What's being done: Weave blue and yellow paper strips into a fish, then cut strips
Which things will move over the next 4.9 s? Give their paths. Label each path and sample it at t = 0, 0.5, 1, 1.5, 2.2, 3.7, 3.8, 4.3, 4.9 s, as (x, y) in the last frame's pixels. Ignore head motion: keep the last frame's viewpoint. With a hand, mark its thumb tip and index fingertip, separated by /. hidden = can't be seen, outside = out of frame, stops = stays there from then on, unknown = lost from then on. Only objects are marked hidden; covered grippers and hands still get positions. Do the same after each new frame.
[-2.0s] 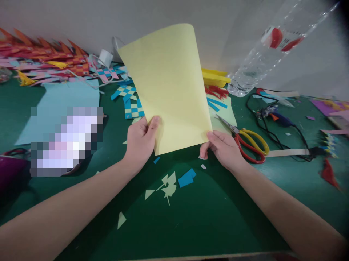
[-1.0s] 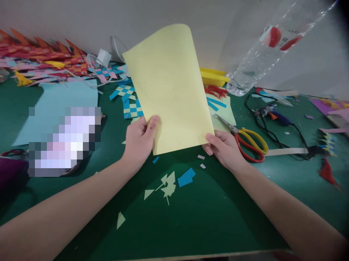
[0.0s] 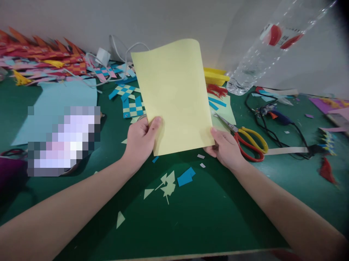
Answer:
yellow paper sheet: (174, 99) (180, 100) (186, 103) (186, 106) (190, 108) (194, 115) (195, 117) (195, 119) (196, 122)
left hand: (159, 119)/(158, 134) (162, 121)/(159, 136) (165, 124)/(159, 139) (166, 124)/(159, 139) (168, 126)/(160, 140) (171, 129)/(163, 142) (171, 129)/(163, 142) (172, 130)/(165, 143) (173, 131)/(166, 143)
right hand: (211, 128)/(211, 149) (203, 137)/(197, 138) (200, 142)/(195, 135) (209, 131)/(198, 140) (203, 136)/(197, 141) (205, 135)/(198, 135) (208, 131)/(199, 135) (206, 135)/(201, 131) (220, 121)/(204, 128)

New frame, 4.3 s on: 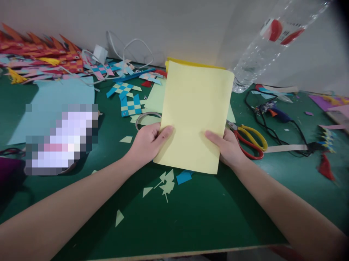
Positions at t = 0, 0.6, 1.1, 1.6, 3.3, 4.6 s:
yellow paper sheet: (194, 117) (195, 120) (195, 122) (196, 124) (174, 158) (168, 163)
left hand: (171, 128)/(164, 141) (171, 129)/(164, 142) (172, 130)/(163, 142) (173, 130)/(164, 142) (159, 147)/(150, 147) (187, 191)/(200, 174)
right hand: (205, 133)/(200, 129) (219, 119)/(203, 126) (214, 121)/(204, 128) (208, 128)/(204, 124) (215, 150)/(216, 147) (204, 155)/(196, 146)

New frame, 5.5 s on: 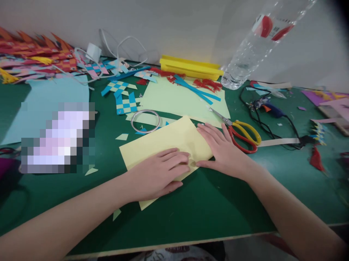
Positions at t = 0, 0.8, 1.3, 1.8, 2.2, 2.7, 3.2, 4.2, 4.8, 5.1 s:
left hand: (181, 182)/(190, 171) (181, 179)/(189, 170) (182, 180)/(190, 168) (181, 181)/(193, 171) (181, 179)/(192, 173) (180, 183)/(189, 180) (159, 206)/(181, 186) (177, 195)/(189, 174) (172, 184)/(190, 164) (170, 185)/(185, 169)
right hand: (195, 164)/(196, 129) (199, 164)/(195, 133) (183, 178)/(181, 147) (193, 170)/(191, 141) (202, 162)/(198, 136) (206, 161)/(196, 141) (205, 161)/(196, 138) (234, 128)/(242, 124) (231, 134)/(241, 131) (230, 133)/(240, 126)

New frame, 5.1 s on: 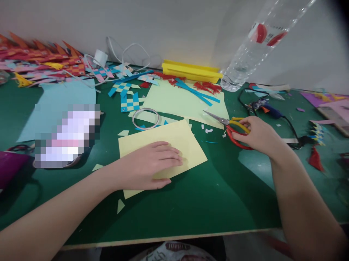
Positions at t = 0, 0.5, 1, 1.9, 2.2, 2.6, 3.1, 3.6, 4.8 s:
yellow paper sheet: (161, 156) (164, 158) (157, 148) (156, 153) (155, 155) (155, 155) (155, 155) (157, 157) (157, 158)
red and yellow scissors: (231, 125) (225, 123) (223, 123) (219, 124) stops
thin white tape roll: (146, 119) (146, 119) (146, 119) (146, 119) (146, 118) (145, 119) (147, 105) stops
left hand: (171, 181)/(185, 166) (178, 191)/(186, 177) (170, 171)/(180, 156) (183, 180)/(194, 159) (152, 133)/(151, 133) (148, 131)/(142, 137) (148, 128)/(153, 116) (169, 159)/(173, 139) (168, 155)/(171, 149)
right hand: (229, 133)/(238, 126) (226, 131)/(234, 121) (223, 132)/(229, 120) (218, 133)/(223, 120) stops

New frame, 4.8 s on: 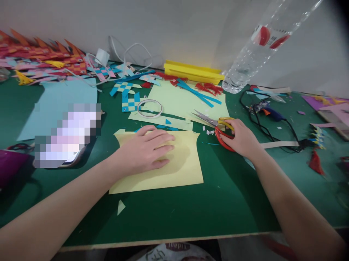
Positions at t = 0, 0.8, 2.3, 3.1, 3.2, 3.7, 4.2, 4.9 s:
yellow paper sheet: (158, 159) (154, 157) (153, 149) (152, 134) (167, 117) (153, 132) (155, 130) (154, 129)
red and yellow scissors: (219, 126) (221, 128) (231, 117) (231, 118) (232, 117) (231, 118) (226, 120) (221, 121)
small blue paper scrap: hidden hidden hidden hidden hidden (175, 141) (180, 134) (180, 131)
left hand: (169, 157)/(172, 150) (157, 143)/(162, 145) (159, 163)/(177, 157) (161, 145)/(176, 139) (155, 128)/(173, 113) (165, 152)/(179, 148) (174, 148)/(180, 141) (182, 153)/(186, 138)
right hand: (218, 134)/(221, 123) (222, 138)/(223, 123) (231, 125)/(239, 113) (231, 125)/(239, 113) (231, 125)/(238, 114) (230, 126)/(237, 114) (225, 130)/(230, 117) (222, 130)/(225, 118)

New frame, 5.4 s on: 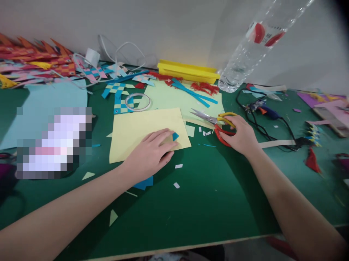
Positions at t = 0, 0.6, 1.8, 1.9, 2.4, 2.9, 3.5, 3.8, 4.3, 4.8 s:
small blue paper scrap: (175, 136) (176, 136) (176, 137) (176, 136) (175, 135) (173, 142) (172, 144) (173, 146) (174, 150) (175, 155)
left hand: (172, 151)/(178, 145) (172, 150)/(178, 141) (171, 149)/(175, 143) (172, 149)/(176, 142) (172, 148)/(176, 138) (174, 145)/(178, 138) (176, 149)/(180, 142) (173, 150)/(179, 150) stops

